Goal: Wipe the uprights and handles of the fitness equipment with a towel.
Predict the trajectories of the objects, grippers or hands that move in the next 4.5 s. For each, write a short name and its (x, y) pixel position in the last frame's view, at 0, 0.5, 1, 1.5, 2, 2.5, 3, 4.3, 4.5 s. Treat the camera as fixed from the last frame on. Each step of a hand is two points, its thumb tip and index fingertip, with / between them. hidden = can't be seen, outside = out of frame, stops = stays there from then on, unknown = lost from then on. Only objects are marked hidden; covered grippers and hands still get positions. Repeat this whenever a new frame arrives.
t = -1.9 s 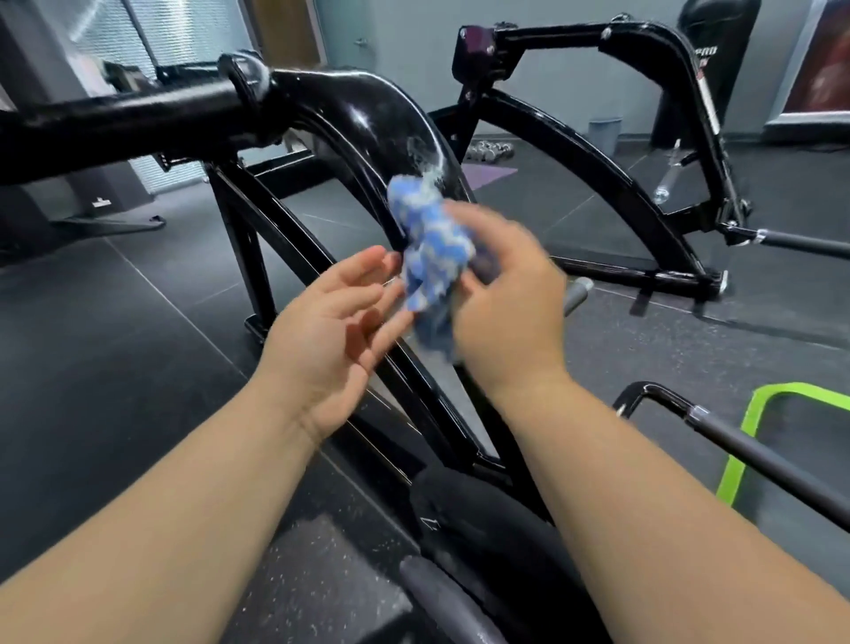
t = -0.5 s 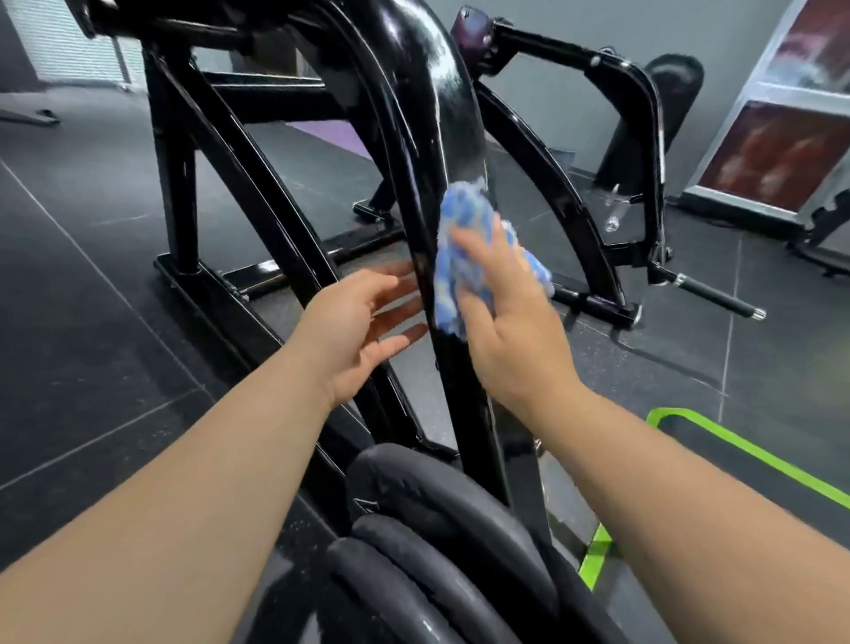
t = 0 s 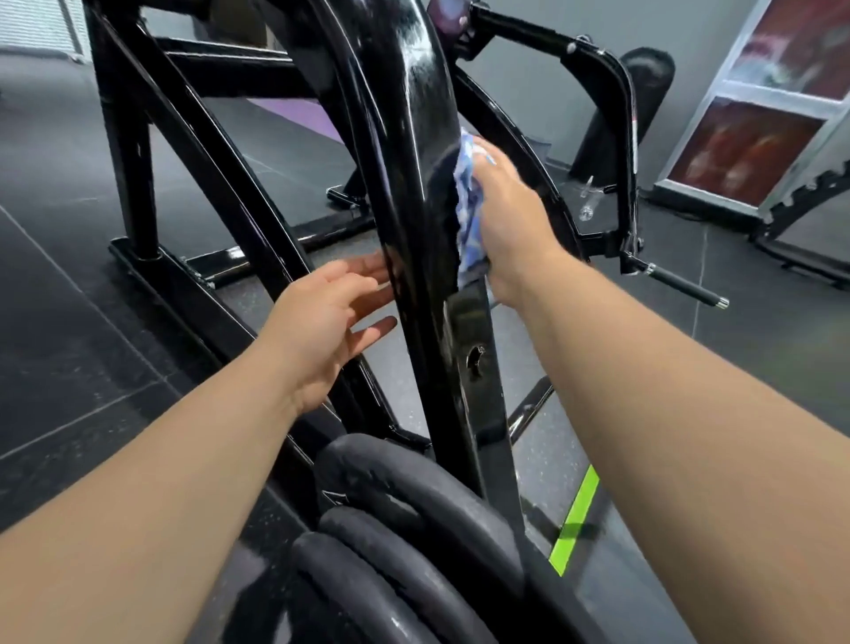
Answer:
blue and white wavy-striped towel: (469, 206) (480, 320) (459, 331) (461, 325) (452, 369) (484, 375) (493, 450) (490, 468) (496, 439)
left hand: (373, 285)/(397, 258) (381, 306)/(403, 282) (403, 312)/(402, 297) (433, 298)/(425, 304) (439, 356)/(402, 351) (507, 447)/(482, 437) (510, 441)/(502, 411) (468, 437)/(451, 470) (486, 431)/(452, 450)
right hand: (472, 165)/(445, 163) (477, 372)/(448, 303) (476, 409)/(423, 410) (520, 337)/(519, 283) (556, 349)/(556, 306) (585, 394)/(576, 367) (542, 412)/(532, 397) (514, 457)/(501, 443) (513, 431)/(503, 416)

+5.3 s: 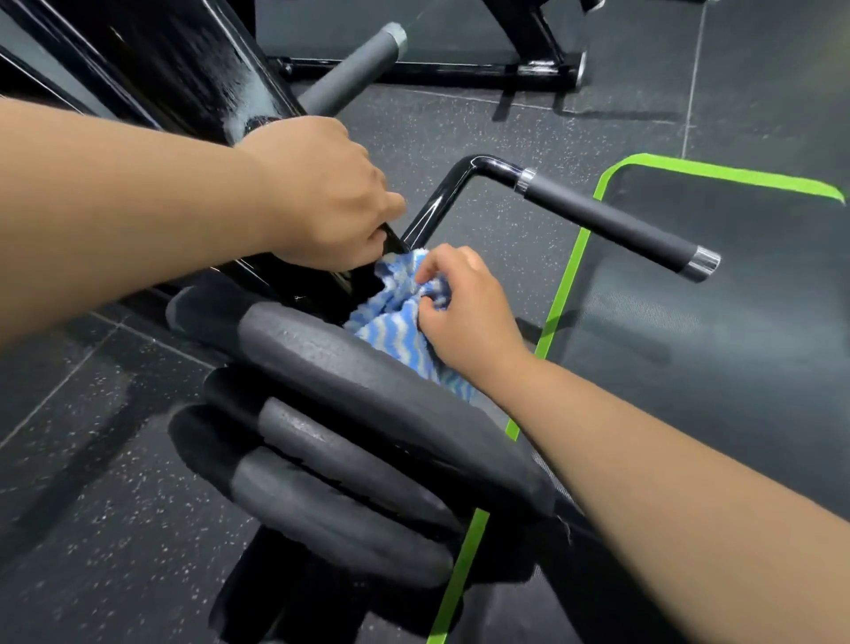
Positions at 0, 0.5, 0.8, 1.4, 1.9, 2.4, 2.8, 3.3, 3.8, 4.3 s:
blue and white wavy-striped towel: (402, 319) (449, 344) (445, 342) (457, 202) (417, 214) (363, 165) (318, 123) (315, 97) (327, 103) hidden
left hand: (392, 241)/(361, 227) (394, 235)/(354, 226) (391, 236)/(359, 229) (353, 162)/(321, 166) (344, 173)/(311, 180) (250, 53)/(250, 87) outside/(199, 20) (248, 10)/(217, 40) outside/(227, 27) (259, 3)/(224, 37)
right hand: (428, 298)/(420, 285) (469, 311)/(450, 300) (447, 341)/(438, 338) (411, 234)/(395, 246) (448, 207)/(407, 175) (319, 106)/(285, 92) (322, 110)/(295, 111) (339, 91)/(300, 85) (353, 65)/(324, 66) (305, 115)/(296, 90)

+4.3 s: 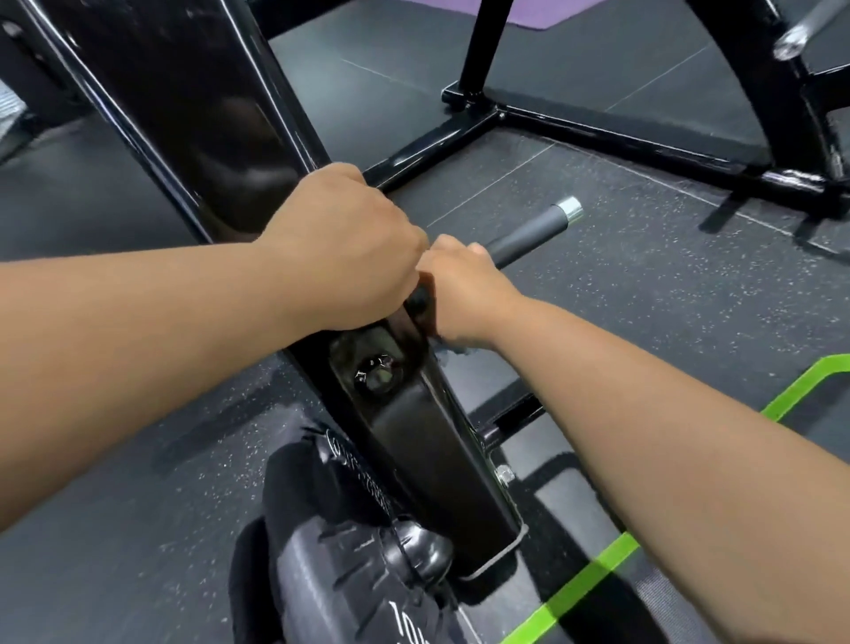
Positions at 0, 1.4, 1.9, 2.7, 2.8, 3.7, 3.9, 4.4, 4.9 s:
blue and white wavy-striped towel: hidden (261, 572) (268, 569) (253, 512) (241, 507) outside outside outside outside
left hand: (411, 241)/(374, 261) (245, 517)/(248, 513) (270, 541)/(310, 485) (248, 483)/(234, 490) (239, 482)/(218, 486) outside outside outside outside
right hand: (433, 299)/(423, 300) (244, 555)/(268, 525) (321, 545)/(302, 639) (291, 503)/(288, 500) (279, 518)/(269, 510) outside outside/(2, 635) outside outside

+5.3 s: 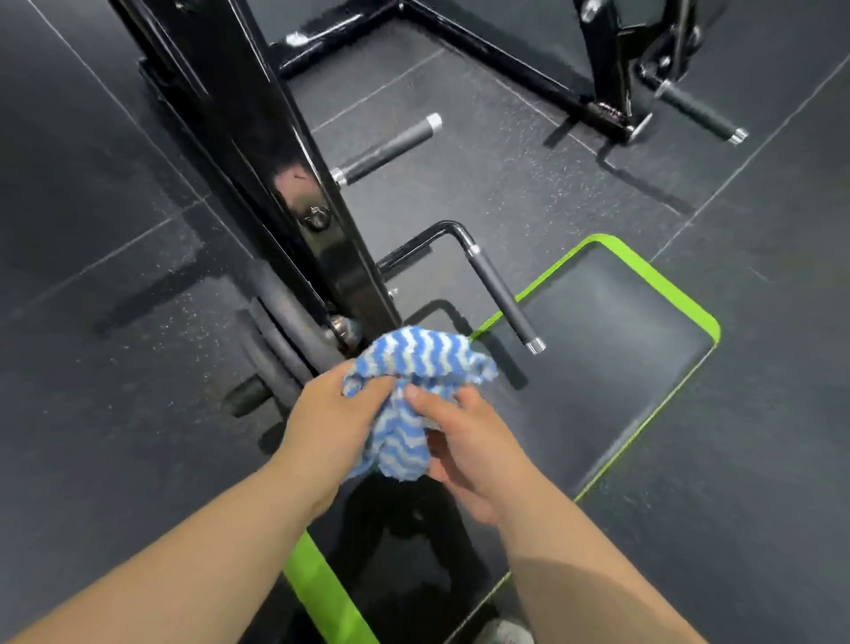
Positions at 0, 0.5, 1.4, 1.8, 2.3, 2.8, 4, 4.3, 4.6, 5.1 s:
blue and white wavy-striped towel: (409, 392) (387, 405) (297, 410) (28, 300) outside outside outside outside outside outside
left hand: (389, 377)/(401, 374) (313, 365)/(316, 335) (220, 372)/(207, 372) outside outside outside outside outside outside outside
right hand: (402, 398)/(403, 377) (442, 366)/(444, 358) (363, 399)/(405, 421) (60, 258)/(46, 297) outside outside outside outside outside outside

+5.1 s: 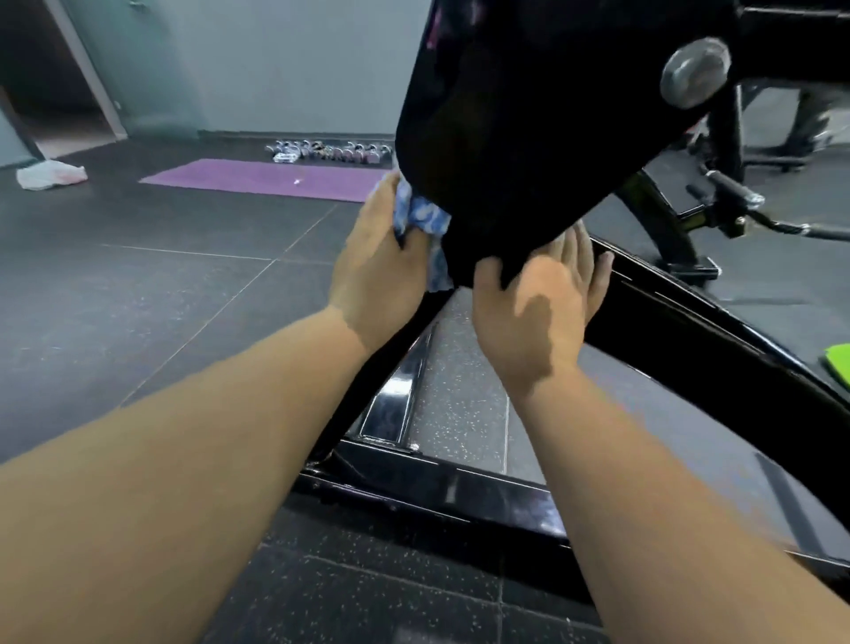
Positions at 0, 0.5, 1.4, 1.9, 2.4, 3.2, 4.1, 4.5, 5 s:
blue and white wavy-striped towel: (422, 223) (397, 192) (411, 206) (398, 215) (420, 209) (404, 255) (386, 283) (444, 188) (363, 212)
left hand: (412, 224)/(424, 198) (393, 198)/(412, 173) (414, 216)/(412, 179) (404, 230)/(405, 201) (425, 233)/(413, 188) (395, 275)/(400, 240) (382, 295)/(390, 255) (442, 216)/(432, 155) (343, 220)/(367, 167)
right hand: (496, 261)/(545, 211) (441, 312)/(463, 298) (443, 270)/(420, 262) (443, 273)/(430, 261) (438, 278)/(437, 265) (442, 295)/(431, 279) (436, 272)/(415, 282) (444, 291)/(429, 299) (380, 235)/(372, 194)

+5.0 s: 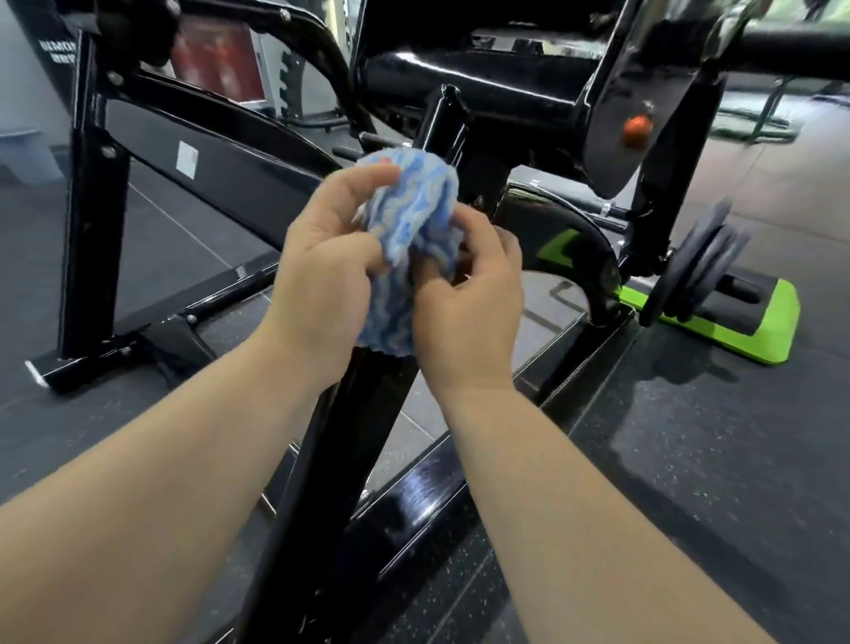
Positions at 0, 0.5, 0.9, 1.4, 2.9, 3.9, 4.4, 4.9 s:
blue and white wavy-striped towel: (405, 239) (424, 191) (408, 274) (388, 248) (378, 311) (362, 414) (363, 369) (382, 421)
left hand: (371, 264)/(395, 178) (338, 267)/(359, 232) (414, 258)/(402, 231) (381, 163)/(399, 170) (390, 345)/(369, 271) (330, 365)/(346, 359) (335, 365)/(366, 371) (393, 426)/(355, 362)
right hand: (422, 258)/(429, 209) (436, 203)/(462, 179) (416, 289)/(419, 248) (448, 143)/(444, 206) (389, 332)/(384, 361) (406, 380)/(395, 372) (408, 349)/(413, 333) (388, 398)/(392, 377)

